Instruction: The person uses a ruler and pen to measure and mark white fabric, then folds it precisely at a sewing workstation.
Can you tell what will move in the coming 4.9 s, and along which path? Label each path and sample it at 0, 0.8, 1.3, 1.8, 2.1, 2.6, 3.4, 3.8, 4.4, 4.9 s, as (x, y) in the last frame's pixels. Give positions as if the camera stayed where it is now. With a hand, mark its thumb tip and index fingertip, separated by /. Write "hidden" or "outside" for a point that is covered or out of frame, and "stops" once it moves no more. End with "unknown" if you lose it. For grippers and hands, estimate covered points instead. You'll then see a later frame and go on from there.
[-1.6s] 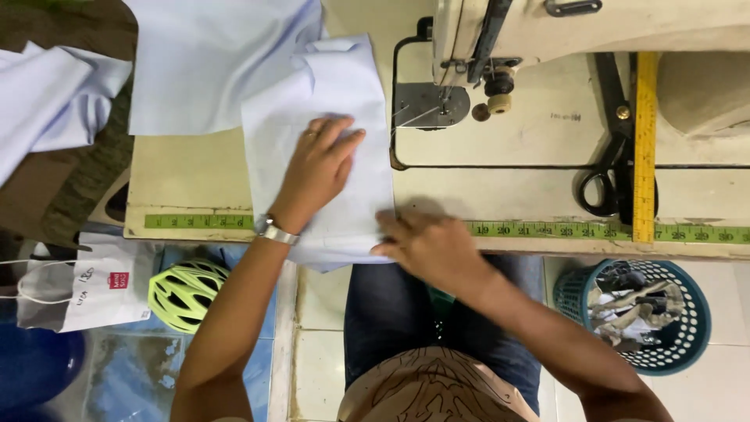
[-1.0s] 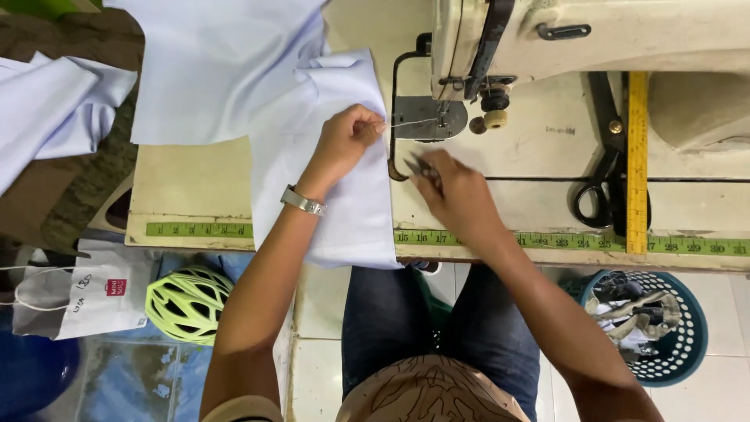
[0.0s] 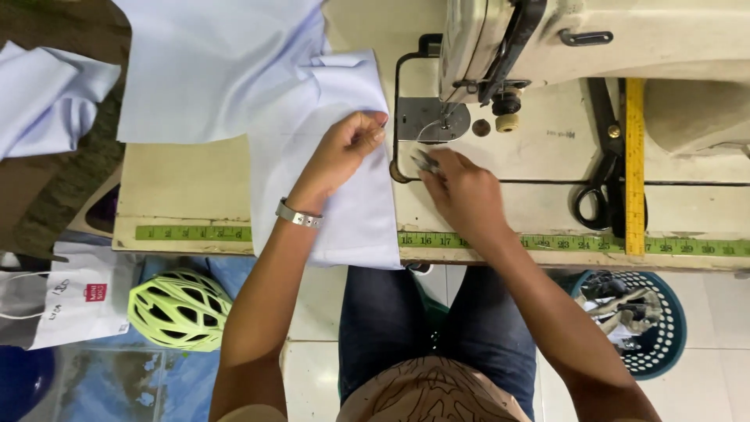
small metal thread snips: (429, 164) (477, 161) (502, 175) stops
white fabric piece with a seam: (325, 162) (325, 160) (323, 158) (331, 163) (328, 167) (328, 175) (330, 161) (310, 166) (318, 158) (322, 157)
left hand: (384, 131)/(383, 133) (381, 130)/(378, 133) (375, 138)/(378, 125) (386, 121)/(388, 82) (383, 117)/(385, 81) (385, 113)/(380, 73) (374, 97)/(372, 66) (273, 194)/(267, 179) (282, 182)/(273, 173) (278, 187)/(280, 176)
right hand: (427, 174)/(430, 160) (464, 159)/(471, 148) (436, 191)/(443, 195) (532, 326)/(527, 296) (374, 208)/(370, 174) (421, 286)/(410, 269) (420, 309)/(415, 306) (366, 227)/(357, 218) (316, 217)/(318, 209) (323, 206)/(325, 203)

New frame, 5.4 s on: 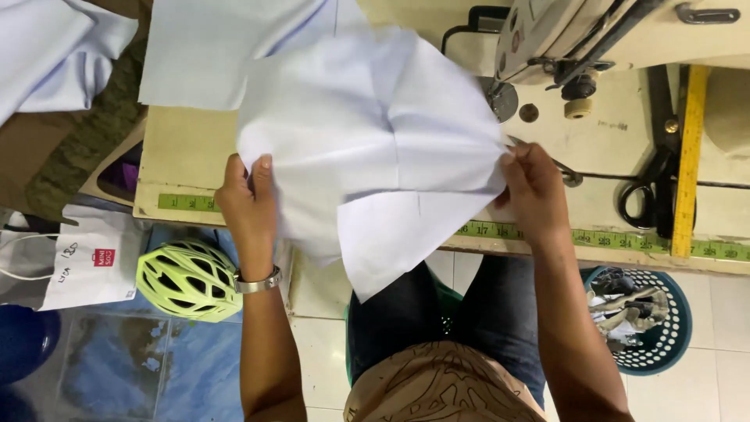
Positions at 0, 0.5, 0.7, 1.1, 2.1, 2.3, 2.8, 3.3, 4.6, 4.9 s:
white fabric piece with a seam: (373, 158) (375, 153) (377, 152) (371, 179) (365, 150) (358, 142) (354, 149) (361, 148) (366, 170) (359, 172)
left hand: (261, 162)/(256, 179) (370, 185)/(374, 166) (390, 195)/(391, 167) (376, 194)/(380, 160) (353, 194)/(359, 178) (353, 181)/(347, 160) (335, 148)/(334, 116) (389, 213)/(379, 157) (311, 276)/(300, 264) (306, 266)/(302, 268)
right hand: (509, 158)/(503, 160) (498, 172)/(499, 166) (462, 217)/(472, 187) (509, 262)/(493, 272) (392, 162)/(390, 138) (380, 158)/(378, 122) (374, 112)/(362, 79) (375, 101)/(364, 70) (372, 83)/(355, 57) (371, 85)/(354, 56)

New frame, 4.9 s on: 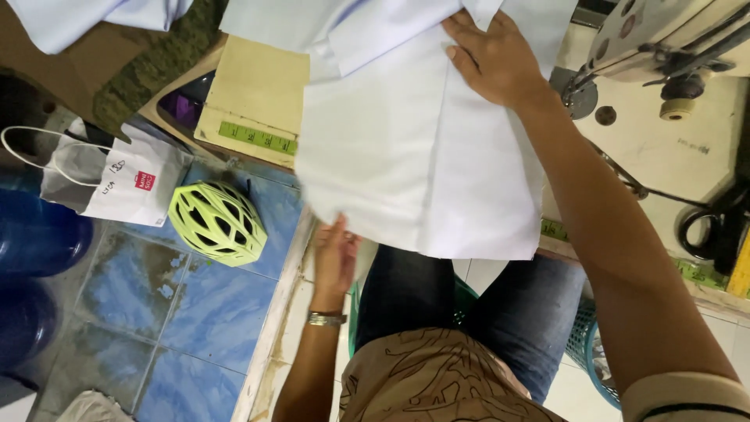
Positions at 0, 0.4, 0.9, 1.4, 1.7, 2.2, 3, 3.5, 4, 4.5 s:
white fabric piece with a seam: (431, 127) (425, 125) (411, 146) (415, 146) (417, 138) (530, 316) (446, 296) stops
large white fabric panel: (275, 20) (275, 20) (275, 20) (275, 20) (275, 20) (275, 20) (441, 7) (428, 45) (421, 55) (422, 52)
left hand: (344, 218)/(339, 220) (311, 225)/(308, 216) (294, 230)/(285, 211) (441, 96)/(462, 58) (451, 60)/(457, 56) (368, 292)/(374, 291) (463, 192)/(458, 200) (349, 18)/(357, 8) outside outside
right hand: (454, 48)/(444, 14) (452, 47)/(443, 16) (464, 124)/(453, 102) (470, 279)/(472, 262) (475, 259)/(495, 230) (617, 292)/(625, 273) (519, 227)/(521, 193) (506, 223)/(508, 192) (508, 211)/(505, 190) (507, 209)/(506, 189)

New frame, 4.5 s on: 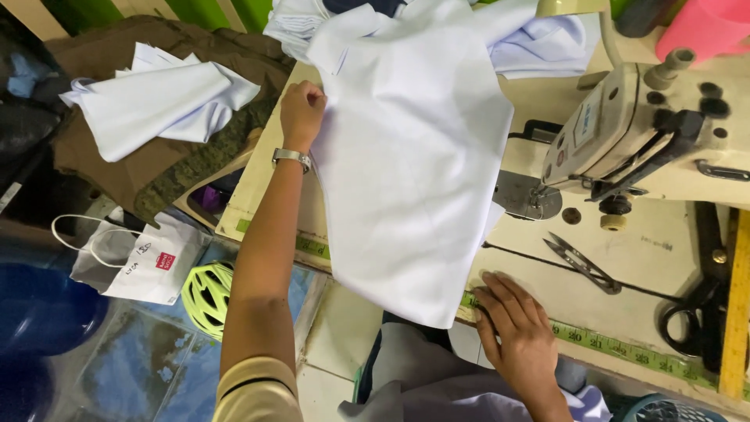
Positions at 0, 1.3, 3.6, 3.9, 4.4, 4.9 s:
left hand: (320, 99)/(323, 102) (554, 320)/(578, 309) (429, 371)/(446, 363) (397, 340)/(413, 325) (338, 275)/(352, 257) (320, 99)/(312, 94)
right hand: (478, 310)/(476, 291) (513, 237)/(501, 232) unknown

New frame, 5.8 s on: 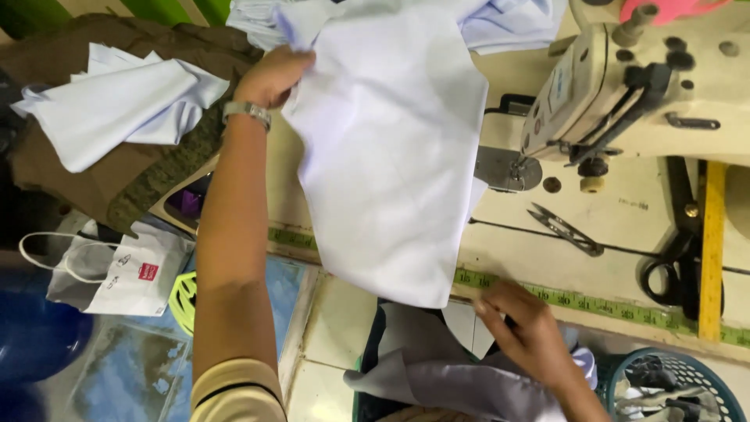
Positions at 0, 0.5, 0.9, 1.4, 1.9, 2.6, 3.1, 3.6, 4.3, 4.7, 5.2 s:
large white fabric panel: (387, 143) (401, 164) (296, 148) (437, 129) (374, 153) (355, 174) (345, 173) stops
left hand: (316, 55)/(299, 56) (331, 30)/(330, 34) (326, 41)/(332, 53) (271, 36)/(285, 53) (247, 113)/(247, 126) (227, 182)/(229, 176) (194, 173)/(198, 170) (196, 182)/(202, 181) (207, 179)/(206, 177) stops
right hand: (472, 308)/(481, 317) (320, 238)/(380, 182) (514, 296)/(506, 273) (652, 265)/(644, 231) (422, 287)/(414, 246) (415, 293)/(409, 262) (404, 284)/(395, 262) (405, 285)/(398, 265) (412, 284)/(404, 269) (416, 284)/(408, 274) (411, 284)/(405, 276)

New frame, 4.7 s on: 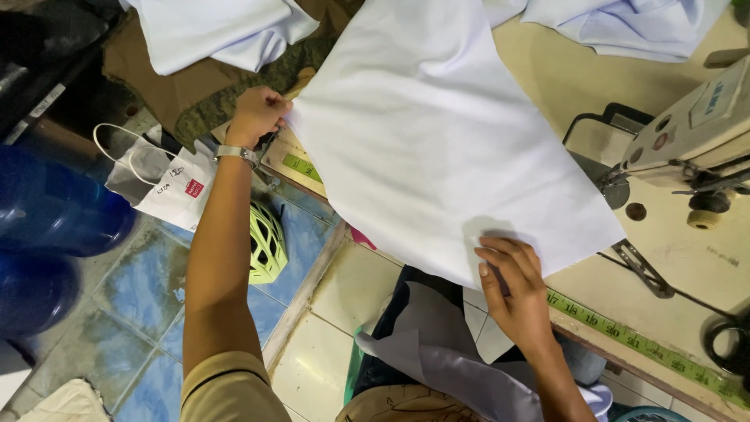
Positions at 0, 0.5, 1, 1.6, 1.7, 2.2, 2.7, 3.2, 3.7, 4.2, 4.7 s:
large white fabric panel: (437, 136) (437, 135) (437, 135) (435, 138) (434, 137) (432, 139) (427, 137) (437, 113) (433, 119) (427, 126) (441, 142)
left hand: (287, 104)/(285, 102) (290, 107)/(285, 103) (291, 108)/(287, 108) (283, 108)/(281, 105) (283, 107)/(281, 105) (285, 103)/(284, 98) (288, 100)/(289, 96) (298, 52)/(299, 46) (273, 99)/(280, 95) (333, 224)/(336, 221) (338, 235)/(341, 225)
right hand: (482, 263)/(477, 251) (477, 262)/(472, 253) (478, 262)/(471, 252) (479, 260)/(473, 253) (479, 262)/(473, 253) (520, 178)/(516, 164) (469, 8)/(486, 2) outside unknown

